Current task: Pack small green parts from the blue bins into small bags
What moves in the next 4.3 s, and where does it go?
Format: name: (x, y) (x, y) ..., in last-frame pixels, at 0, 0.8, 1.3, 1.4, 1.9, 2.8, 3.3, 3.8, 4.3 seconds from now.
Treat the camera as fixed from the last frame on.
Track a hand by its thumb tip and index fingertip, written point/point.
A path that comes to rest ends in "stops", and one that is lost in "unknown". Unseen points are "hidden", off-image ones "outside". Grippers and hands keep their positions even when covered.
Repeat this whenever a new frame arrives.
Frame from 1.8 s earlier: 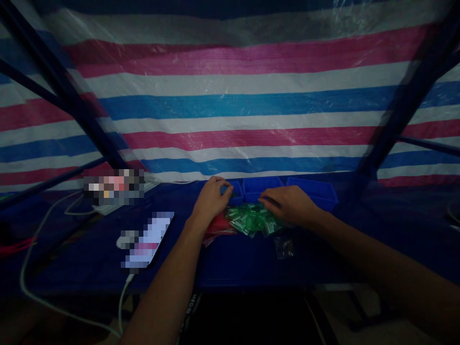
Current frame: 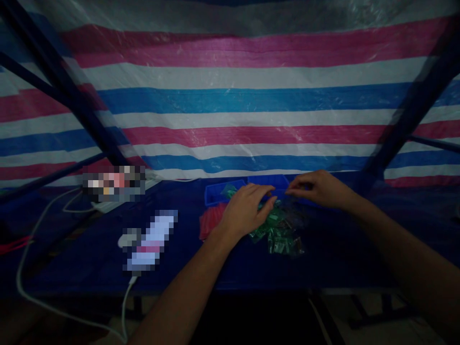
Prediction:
small clear plastic bag: (289, 196) (273, 193) (273, 195) (273, 195) (271, 193) (270, 192) (275, 193) (272, 196) (275, 188)
left hand: (275, 201)/(277, 190) (269, 193)/(272, 190) (269, 197)/(272, 193) (269, 198)/(273, 193) (269, 193)/(270, 191) (267, 193)/(267, 190) (269, 194)/(274, 192) (269, 190)/(267, 173) (272, 188)/(274, 180)
right hand: (289, 194)/(289, 194) (275, 194)/(275, 186) (274, 196)/(275, 186) (274, 196)/(274, 187) (274, 191)/(276, 184) (275, 191)/(276, 186) (280, 184)/(273, 184) (276, 190)/(272, 183) (278, 188)/(277, 178)

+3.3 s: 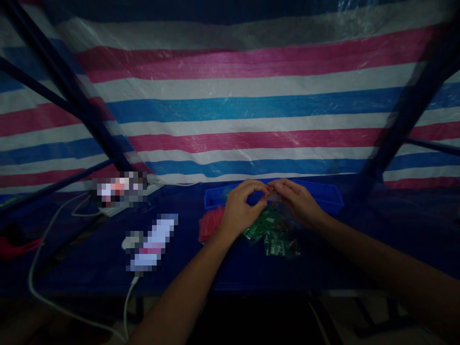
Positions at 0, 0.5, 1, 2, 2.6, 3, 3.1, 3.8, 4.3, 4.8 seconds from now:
small clear plastic bag: hidden hidden hidden hidden hidden (286, 211) (285, 211) (283, 204) (274, 198) (268, 198)
left hand: (266, 197)/(270, 195) (266, 193)/(264, 177) (268, 192)/(270, 183) (254, 189)/(253, 176) (255, 189)/(256, 176) (257, 189)/(257, 176) (257, 190)/(257, 176) (262, 193)/(262, 178) (271, 201)/(275, 198) (268, 199)/(269, 184)
right hand: (276, 188)/(270, 187) (272, 193)/(270, 186) (274, 191)/(274, 182) (276, 192)/(268, 181) (278, 212)/(286, 209) (286, 214)/(288, 213) (289, 212)/(290, 213) (286, 204)/(287, 204) (275, 197)/(275, 197) (273, 196)/(272, 195)

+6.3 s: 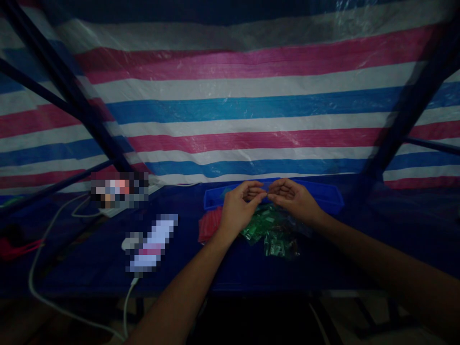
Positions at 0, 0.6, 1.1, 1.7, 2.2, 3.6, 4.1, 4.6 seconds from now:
small clear plastic bag: (267, 196) (268, 195) (266, 193) (271, 194) (272, 187) (268, 194) (265, 194) (265, 191)
left hand: (266, 195)/(264, 187) (267, 194)/(264, 183) (266, 193)/(262, 182) (269, 193)/(263, 183) (277, 200)/(278, 189) (268, 194)/(263, 186) (263, 195)/(264, 190) (260, 194)/(266, 190)

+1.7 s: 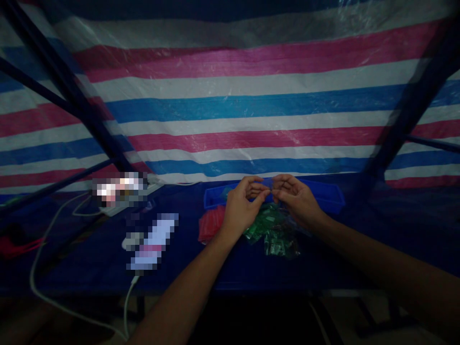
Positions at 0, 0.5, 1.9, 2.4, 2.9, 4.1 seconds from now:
left hand: (269, 192)/(263, 182) (278, 199)/(278, 188) (268, 194)/(263, 186) (263, 194)/(265, 189) (260, 193)/(267, 189) (260, 192)/(260, 176)
right hand: (273, 192)/(276, 182) (273, 196)/(274, 183) (274, 189)/(273, 187) (272, 194)/(270, 193) (273, 192)/(269, 193) (272, 189)/(265, 184)

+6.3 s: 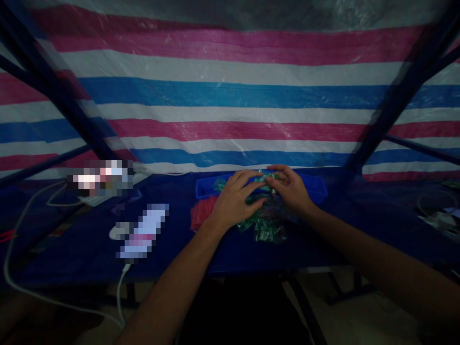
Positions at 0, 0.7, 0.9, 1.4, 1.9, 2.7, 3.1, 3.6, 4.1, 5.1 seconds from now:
small green plastic bag: (264, 181) (259, 183) (259, 186) (255, 185) (261, 186) (215, 184) (224, 188) stops
translucent red plastic bag: (203, 213) (203, 213) (203, 213) (203, 213) (203, 213) (203, 213) (203, 213) (203, 213) (203, 213) (214, 213)
left hand: (265, 198)/(269, 183) (257, 186)/(257, 174) (264, 195)/(264, 176) (256, 186)/(258, 173) (262, 194)/(264, 184) (214, 180)/(215, 175) (221, 178)/(221, 181) (229, 184)/(227, 187) (235, 209)/(236, 190) (221, 205)/(222, 207)
right hand: (267, 181)/(268, 171) (264, 184)/(264, 180) (265, 183)/(265, 173) (266, 181)/(265, 185) (265, 182)/(264, 173) (261, 182)/(256, 189) stops

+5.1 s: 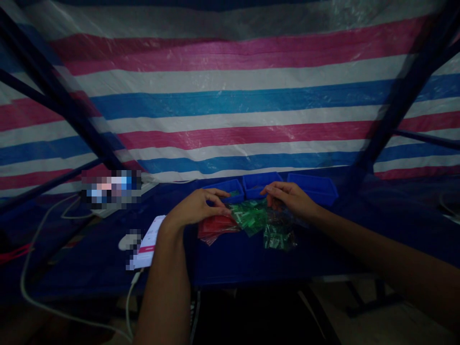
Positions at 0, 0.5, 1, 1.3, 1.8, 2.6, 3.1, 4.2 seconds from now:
translucent red plastic bag: (221, 219) (233, 207) (274, 176) (267, 191) (252, 180) (264, 190) (270, 184) (270, 200)
left hand: (228, 211)/(228, 212) (238, 186)/(239, 188) (273, 177)/(271, 164) (258, 181)/(263, 173) (256, 180)/(248, 161) (264, 188)/(262, 172) (278, 195)/(274, 183) (270, 186)/(266, 169)
right hand: (268, 188)/(263, 196) (269, 188)/(262, 190) (273, 182)/(271, 174) (276, 184)/(269, 178) (280, 182)/(271, 163) (273, 183)/(273, 182) (278, 178)/(282, 177) (284, 192)/(278, 189)

